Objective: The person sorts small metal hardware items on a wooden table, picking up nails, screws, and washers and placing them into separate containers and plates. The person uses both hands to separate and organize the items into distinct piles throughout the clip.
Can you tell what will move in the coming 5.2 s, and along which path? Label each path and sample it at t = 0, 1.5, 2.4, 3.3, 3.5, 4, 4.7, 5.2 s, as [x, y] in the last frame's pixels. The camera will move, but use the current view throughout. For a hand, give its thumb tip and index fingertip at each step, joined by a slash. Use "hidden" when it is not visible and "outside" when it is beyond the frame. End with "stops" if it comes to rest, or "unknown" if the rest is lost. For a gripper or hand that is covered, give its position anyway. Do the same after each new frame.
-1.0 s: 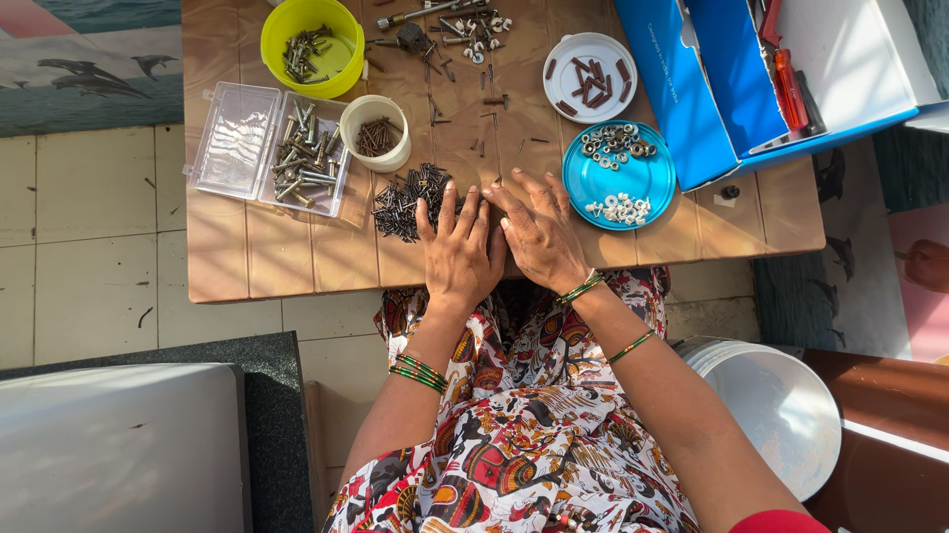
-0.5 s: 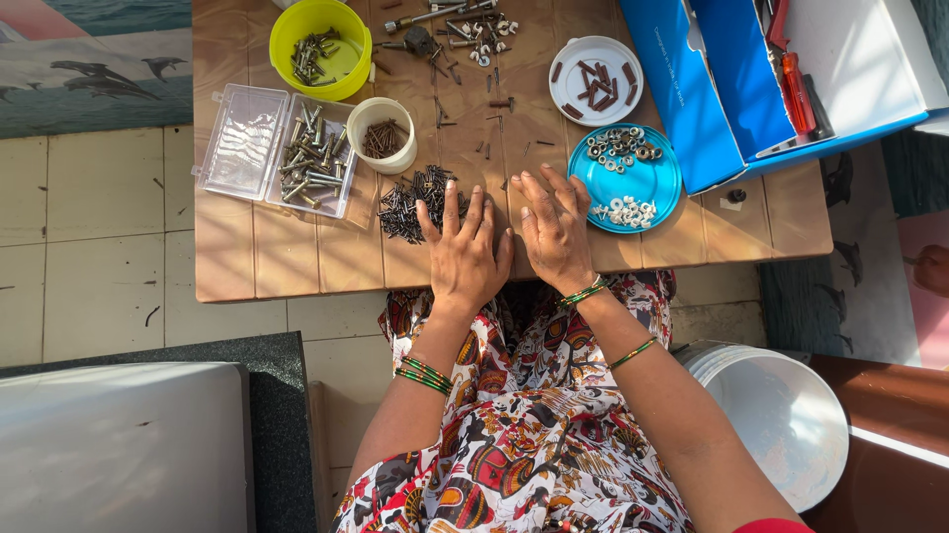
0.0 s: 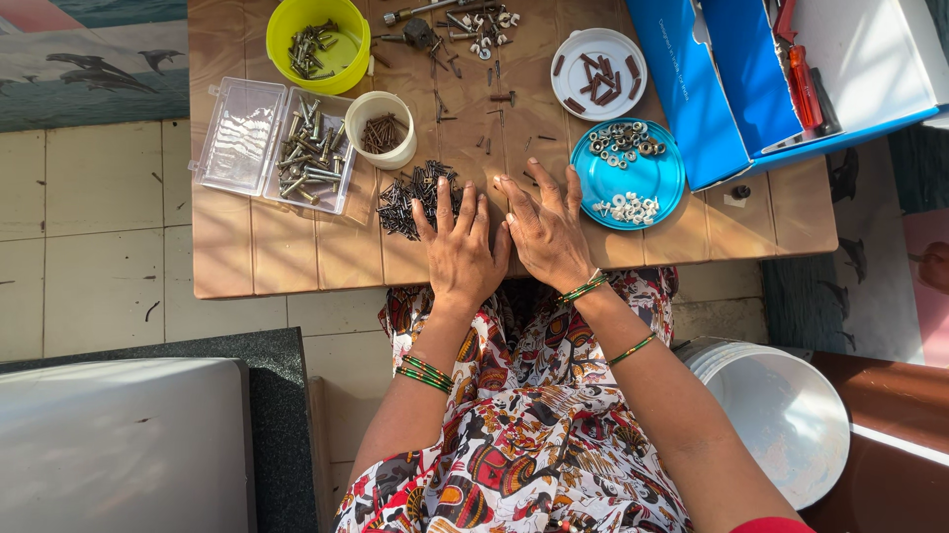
left hand: [502, 225]/[479, 197] [502, 227]/[492, 191] [508, 226]/[478, 193] [503, 225]/[481, 193] [502, 225]/[481, 193] [492, 223]/[479, 188] [499, 228]/[479, 192] [508, 233]/[495, 187]
right hand: [509, 217]/[500, 177] [517, 218]/[510, 176] [542, 208]/[542, 176] [515, 225]/[506, 185] [513, 226]/[502, 194] [502, 214]/[483, 174] [505, 190]/[487, 153] [512, 184]/[507, 143]

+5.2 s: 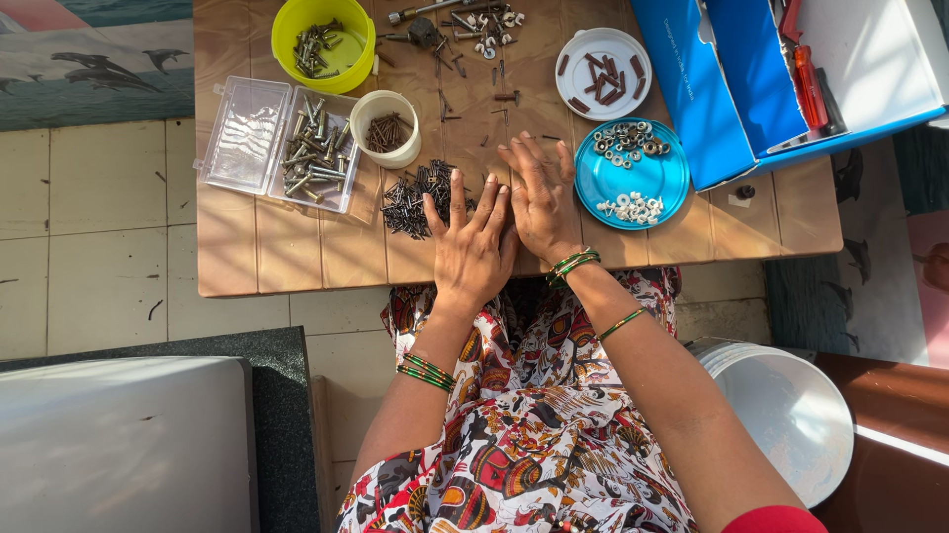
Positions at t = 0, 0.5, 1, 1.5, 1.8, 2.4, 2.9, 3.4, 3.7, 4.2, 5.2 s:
left hand: [513, 233]/[500, 187] [512, 232]/[481, 189] [505, 230]/[479, 187] [513, 227]/[493, 185] [512, 224]/[483, 185] [505, 223]/[478, 188] [505, 223]/[480, 188] [503, 226]/[488, 186] [511, 230]/[508, 187] [514, 230]/[485, 185] [513, 228]/[481, 183]
right hand: [518, 184]/[512, 142] [499, 178]/[488, 133] [500, 190]/[483, 160] [533, 173]/[537, 134] [527, 178]/[526, 142] [522, 186]/[515, 146] [528, 182]/[525, 146] [513, 195]/[499, 162] [521, 178]/[526, 136] [514, 188]/[506, 152] [511, 171]/[507, 135]

